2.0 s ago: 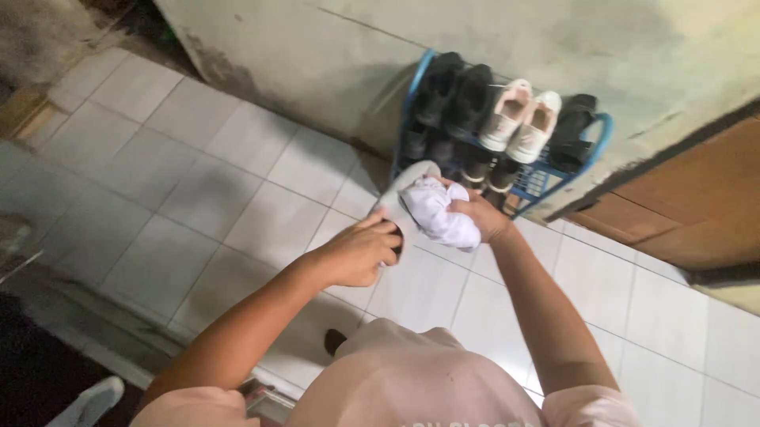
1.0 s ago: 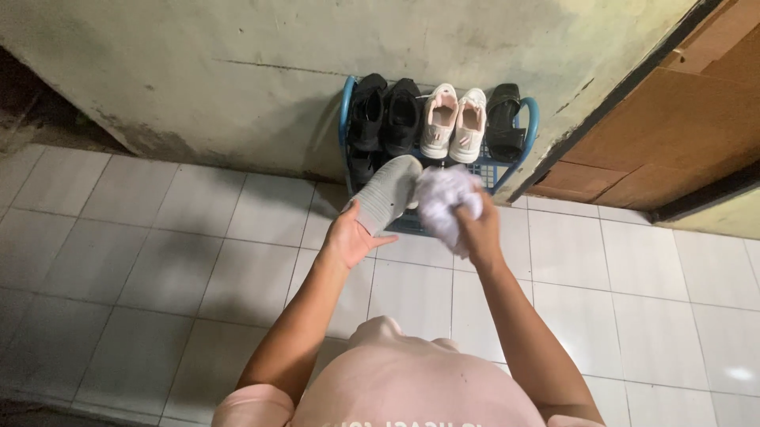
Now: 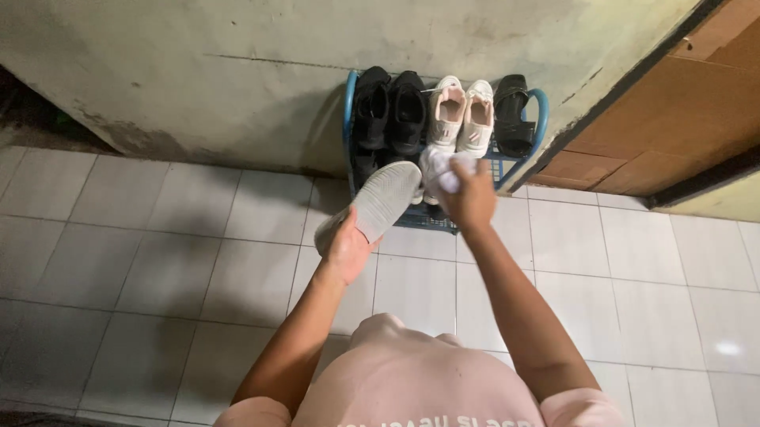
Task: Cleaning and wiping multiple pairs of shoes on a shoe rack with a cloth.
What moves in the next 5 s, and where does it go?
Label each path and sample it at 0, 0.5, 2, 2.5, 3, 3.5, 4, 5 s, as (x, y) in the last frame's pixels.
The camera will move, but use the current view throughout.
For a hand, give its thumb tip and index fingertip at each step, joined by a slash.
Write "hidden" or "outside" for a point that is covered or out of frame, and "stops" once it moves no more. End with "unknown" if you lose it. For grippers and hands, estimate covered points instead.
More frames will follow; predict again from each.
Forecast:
crumpled white cloth: (441, 171) (436, 176) (393, 189) (416, 228) (375, 196) (406, 197) (433, 232) (404, 202)
gray slip-on sneaker: (374, 204) (364, 214) (355, 253) (354, 257) (359, 232) (372, 244) (393, 267) (364, 211)
left hand: (350, 207)/(366, 200) (362, 223)/(366, 234) (371, 231)/(366, 228) (359, 241)/(361, 230) (355, 215)/(354, 218) (356, 248)/(343, 251) (373, 270)/(380, 265) (354, 236)/(348, 216)
right hand: (433, 187)/(448, 164) (428, 196)/(438, 168) (400, 202)/(404, 169) (413, 208)/(402, 216) (389, 196)/(391, 175) (412, 200)/(415, 180) (427, 228)/(417, 218) (413, 199)/(414, 184)

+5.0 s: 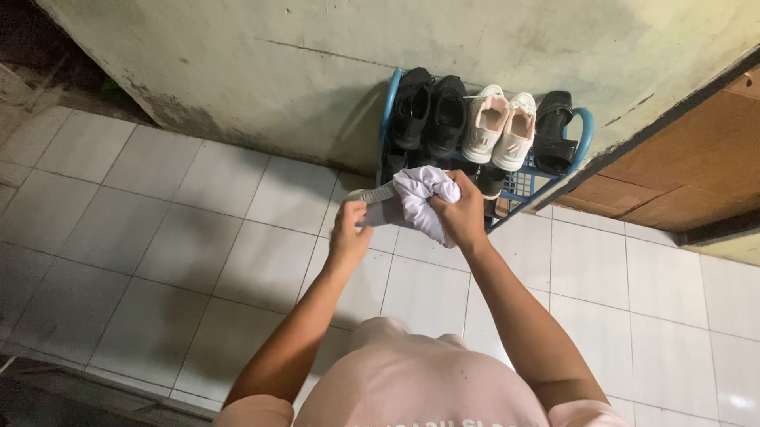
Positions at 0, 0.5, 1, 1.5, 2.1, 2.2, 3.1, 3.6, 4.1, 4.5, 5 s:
crumpled white cloth: (424, 199) (426, 202) (425, 208) (390, 211) (417, 219) (429, 203) (442, 225) (428, 264) (384, 248) (416, 258) (416, 260)
gray slip-on sneaker: (382, 204) (376, 204) (370, 213) (351, 219) (375, 235) (378, 241) (404, 187) (388, 197) (362, 244) (364, 276) (364, 276)
left hand: (370, 228)/(366, 207) (375, 217)/(374, 209) (381, 214)/(384, 211) (370, 219)/(379, 213) (374, 234)/(375, 222) (374, 236)/(371, 223) (375, 194)/(383, 184) (377, 181)/(376, 186) (373, 246)/(377, 232) (383, 250)/(382, 241) (391, 272)/(384, 263)
right hand: (433, 197)/(437, 183) (435, 202)/(441, 189) (434, 205)/(438, 193) (398, 233)/(395, 206) (415, 231)/(413, 206) (429, 213)/(435, 189) (432, 198)/(419, 191) (430, 248)/(421, 245) (384, 249)/(388, 225) (417, 256)/(422, 239) (417, 263)/(420, 242)

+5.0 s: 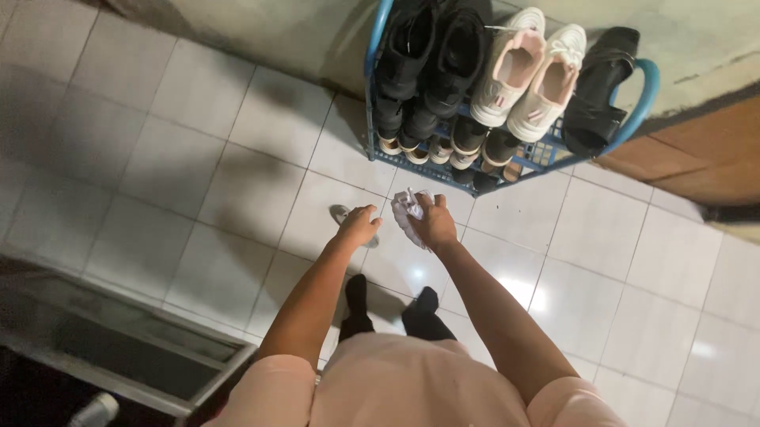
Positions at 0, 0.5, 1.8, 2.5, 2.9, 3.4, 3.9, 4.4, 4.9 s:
crumpled white cloth: (408, 215) (395, 222) (374, 223) (429, 204) (453, 237) (423, 182) (467, 148) (379, 221) (350, 264)
gray slip-on sneaker: (349, 222) (349, 222) (342, 200) (388, 197) (363, 183) (391, 228) (369, 211) (327, 160) (330, 175)
left hand: (380, 220)/(374, 209) (361, 240)/(355, 237) (345, 228)/(345, 215) (369, 222)/(358, 206) (378, 192)/(377, 184) (387, 229)/(395, 201) (350, 224)/(374, 207) (318, 167)/(337, 159) (329, 183)/(335, 173)
right hand: (410, 219)/(415, 195) (396, 228)/(402, 206) (378, 219)/(390, 184) (437, 195)/(438, 166) (467, 229)/(467, 201) (437, 206)/(436, 167) (469, 145)/(482, 118) (385, 207)/(379, 191) (340, 269)/(333, 215)

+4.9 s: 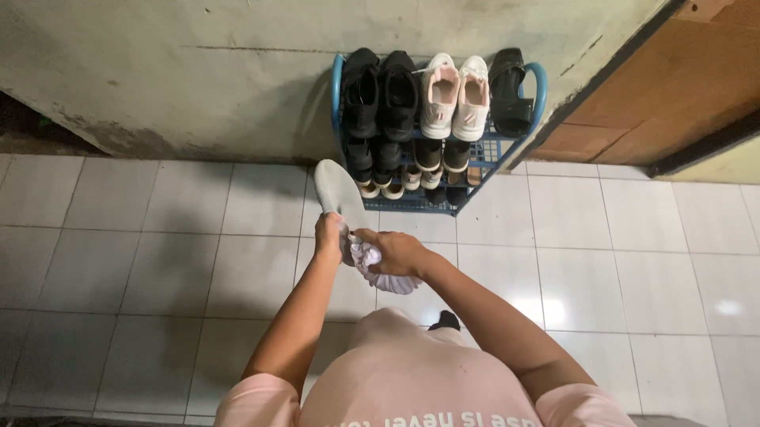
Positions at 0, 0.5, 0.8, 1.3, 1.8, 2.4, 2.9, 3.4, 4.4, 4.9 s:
crumpled white cloth: (379, 268) (388, 270) (395, 264) (407, 249) (418, 237) (418, 213) (420, 268) (415, 254) (459, 229) (530, 205)
gray slip-on sneaker: (340, 203) (367, 214) (375, 211) (397, 202) (393, 229) (401, 236) (415, 188) (398, 179) (458, 148) (522, 127)
left hand: (338, 217)/(341, 210) (360, 227)/(349, 207) (374, 226)/(366, 202) (391, 247)/(394, 217) (389, 243)/(389, 221) (393, 240)/(396, 221) (395, 234)/(405, 226) (393, 211)/(383, 196) (445, 199)/(439, 172) (515, 182)/(497, 154)
right hand: (370, 274)/(353, 229) (380, 268)/(373, 237) (395, 268)/(384, 233) (403, 249)/(404, 223) (409, 236)/(415, 207) (423, 213)/(428, 181) (406, 263)/(402, 219) (409, 255)/(412, 227) (448, 228)/(456, 195) (520, 201)/(529, 184)

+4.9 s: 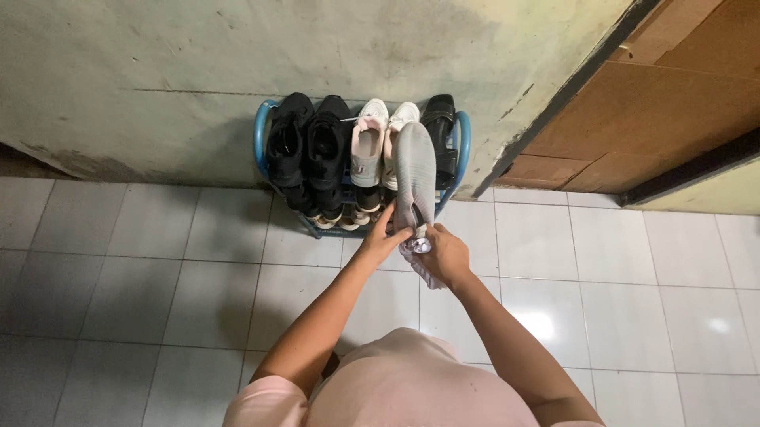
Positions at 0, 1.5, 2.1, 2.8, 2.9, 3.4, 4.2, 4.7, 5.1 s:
crumpled white cloth: (419, 256) (366, 329) (370, 316) (374, 268) (374, 269) (365, 270) (311, 276) (276, 358) (222, 371)
gray slip-on sneaker: (414, 178) (362, 262) (363, 268) (374, 248) (370, 250) (354, 245) stops
left hand: (411, 230)/(398, 200) (356, 295)/(351, 289) (356, 289)/(350, 289) (370, 280)/(360, 270) (369, 280)/(359, 268) (358, 288)/(348, 268) (294, 265)/(305, 252) (263, 338)/(251, 331) (196, 388)/(195, 385)
right hand: (408, 252)/(420, 235) (364, 324)/(366, 306) (354, 310)/(361, 292) (366, 268)/(375, 257) (365, 263)/(376, 251) (359, 265)/(369, 243) (315, 249)/(294, 265) (270, 336)/(250, 348) (212, 350)/(208, 355)

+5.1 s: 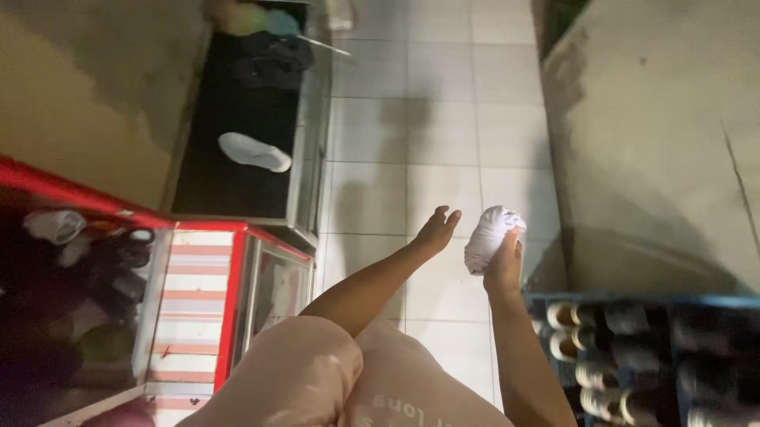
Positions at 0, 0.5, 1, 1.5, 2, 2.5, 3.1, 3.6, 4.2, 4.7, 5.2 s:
crumpled white cloth: (490, 237) (407, 180) (392, 171) (390, 154) (364, 161) (378, 135) (515, 216) (656, 308) (674, 287) (698, 316) (716, 357)
gray slip-on sneaker: (254, 152) (254, 152) (262, 133) (255, 116) (252, 119) (313, 71) (620, 129) (741, 308) (759, 323) outside outside
left hand: (459, 213)/(445, 206) (345, 169)/(330, 165) (309, 165)/(301, 158) (306, 161)/(294, 154) (303, 156)/(295, 149) (316, 132)/(312, 121) (504, 204)/(512, 183) (567, 259)/(574, 250) (576, 267)/(595, 261) (631, 261)/(661, 252) (664, 297)/(696, 280)
right hand: (521, 229)/(500, 221) (416, 163)/(410, 166) (401, 154)/(386, 164) (400, 137)/(387, 145) (374, 143)/(374, 156) (388, 120)/(377, 127) (533, 212)/(523, 198) (658, 314)/(677, 305) (653, 298)/(688, 292) (683, 323)/(724, 332) (703, 358)/(739, 374)

